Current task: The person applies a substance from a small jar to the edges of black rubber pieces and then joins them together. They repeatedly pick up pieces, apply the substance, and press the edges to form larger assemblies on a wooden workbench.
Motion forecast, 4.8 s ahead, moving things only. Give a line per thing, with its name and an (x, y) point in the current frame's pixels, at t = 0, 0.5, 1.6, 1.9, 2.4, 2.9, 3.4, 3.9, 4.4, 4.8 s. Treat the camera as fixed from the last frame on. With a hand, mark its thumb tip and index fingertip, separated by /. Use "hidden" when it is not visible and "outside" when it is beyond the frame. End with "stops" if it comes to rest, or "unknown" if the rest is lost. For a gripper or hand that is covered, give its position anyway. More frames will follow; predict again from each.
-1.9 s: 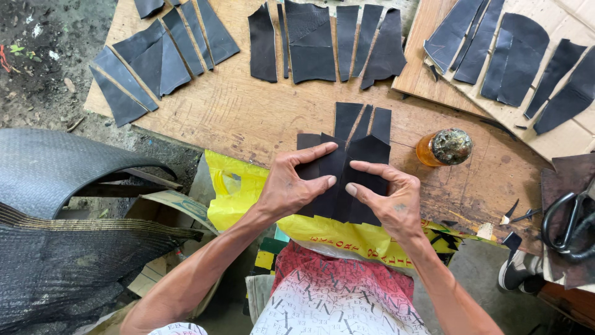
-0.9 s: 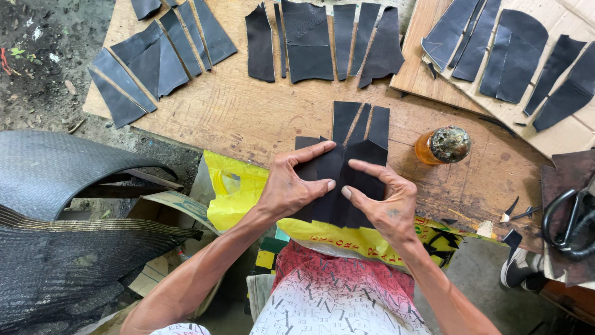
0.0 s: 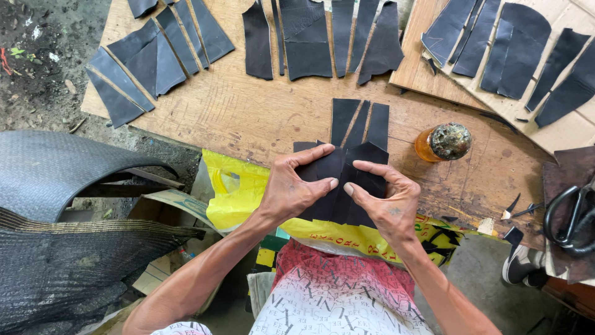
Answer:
black rubber panel of joined strips: (340, 182) (338, 185) (338, 190) (338, 190) (335, 190) stops
left hand: (334, 183)/(332, 145) (335, 179)/(334, 146) (337, 176)/(334, 151) (338, 175)/(334, 150) (337, 171)/(334, 151) (338, 174)/(335, 148) (339, 169)/(335, 157) (338, 170)/(335, 157) (340, 168)/(318, 125) (334, 162)/(308, 122)
right hand: (348, 187)/(355, 166) (351, 184)/(357, 167) (351, 178)/(358, 163) (350, 177)/(357, 163) (351, 176)/(357, 163) (349, 179)/(362, 145) (349, 174)/(358, 161) (349, 172)/(360, 155) (348, 172)/(364, 137) (344, 182)/(360, 140)

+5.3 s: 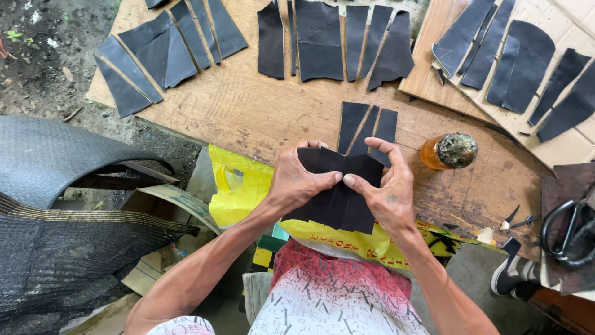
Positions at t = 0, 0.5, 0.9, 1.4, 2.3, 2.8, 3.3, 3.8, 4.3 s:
black rubber panel of joined strips: (335, 190) (333, 181) (328, 177) (300, 143) (271, 157) (258, 146) (268, 146) (289, 149) (294, 147)
triangular black rubber piece: (351, 120) (351, 120) (351, 120) (351, 120) (344, 122) (321, 187) (359, 137) (356, 135) (353, 136)
left hand: (340, 176)/(327, 152) (333, 181)/(329, 162) (329, 190)/(323, 163) (294, 223)/(295, 196) (303, 185)/(289, 163) (307, 173)/(278, 149) (303, 175)/(285, 151) (321, 185)/(306, 155) (323, 188)/(311, 158)
right hand: (343, 180)/(367, 143) (337, 184)/(355, 145) (331, 182)/(351, 146) (307, 144)/(324, 109) (332, 123)/(358, 69) (320, 197)/(340, 153) (351, 170)/(350, 151) (343, 175)/(346, 145) (343, 179)/(344, 150)

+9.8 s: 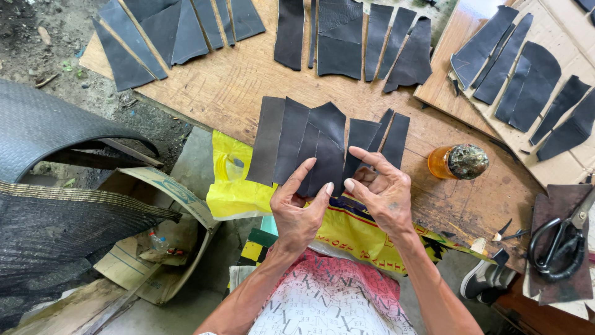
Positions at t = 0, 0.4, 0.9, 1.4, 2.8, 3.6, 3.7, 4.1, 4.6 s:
black rubber panel of joined strips: (297, 145) (298, 147) (296, 148) (297, 147) (297, 177) (297, 188) stops
triangular black rubber piece: (359, 142) (359, 144) (363, 143) (360, 144) (358, 152) (361, 157) (358, 158) (357, 160) (356, 163)
left hand: (329, 185)/(316, 158) (329, 185)/(316, 159) (327, 186)/(312, 160) (330, 187)/(316, 161) (323, 175)/(340, 159) (323, 178)/(351, 167) (322, 181)/(354, 173) (327, 177)/(339, 166) (328, 179)/(336, 167)
right hand: (345, 183)/(350, 151) (346, 184)/(350, 152) (345, 183)/(352, 151) (345, 184)/(350, 152) (347, 192)/(351, 162) (351, 193)/(354, 169) (351, 194)/(353, 170) (348, 195)/(351, 170) (345, 197)/(348, 170)

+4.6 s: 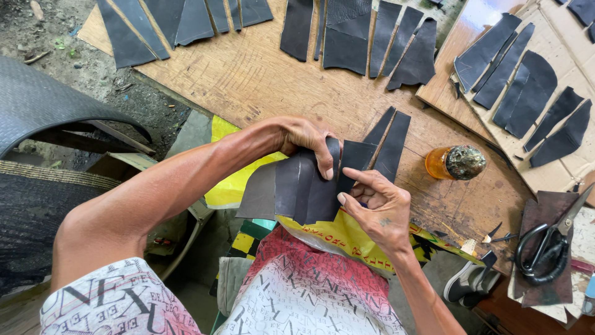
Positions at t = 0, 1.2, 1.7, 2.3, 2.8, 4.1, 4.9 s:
black rubber panel of joined strips: (291, 185) (290, 192) (291, 192) (294, 193) (298, 195) (300, 199) (300, 200)
triangular black rubber piece: (353, 164) (352, 178) (353, 179) (355, 180) (358, 184) (357, 193) (356, 195)
left hand: (325, 178)/(333, 167) (326, 189)/(346, 169) (328, 185)/(347, 166) (333, 190)/(351, 162) (334, 194)/(351, 167) (335, 187)/(351, 165) (341, 183)/(355, 158)
right hand: (340, 197)/(345, 170) (341, 201)/(347, 167) (343, 196)/(351, 169) (345, 195)/(352, 170) (353, 191)/(357, 167) (355, 190)/(361, 172) (359, 180)/(361, 169)

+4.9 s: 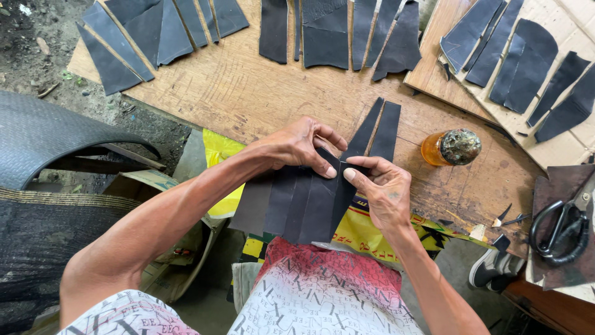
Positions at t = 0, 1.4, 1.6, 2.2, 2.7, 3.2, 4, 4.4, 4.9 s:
black rubber panel of joined strips: (292, 199) (304, 192) (304, 189) (301, 184) (301, 184) (302, 177) (300, 162) (296, 161) (294, 160)
triangular black rubber piece: (348, 188) (347, 189) (349, 187) (347, 177) (347, 177) (350, 168) (348, 148) (340, 140) (340, 139)
left hand: (329, 178)/(345, 151) (328, 174)/(343, 152) (327, 175)/(346, 143) (327, 171)/(345, 140) (329, 168)/(345, 134) (339, 150)/(339, 131) (338, 151)/(347, 115) (324, 156)/(341, 120) (327, 139)/(324, 39)
right hand: (348, 173)/(350, 161) (344, 174)/(347, 165) (346, 171)/(351, 154) (344, 170)/(356, 141) (341, 170)/(356, 141) (341, 162)/(361, 137) (340, 154)/(365, 129) (339, 158)/(358, 128) (334, 157)/(355, 130)

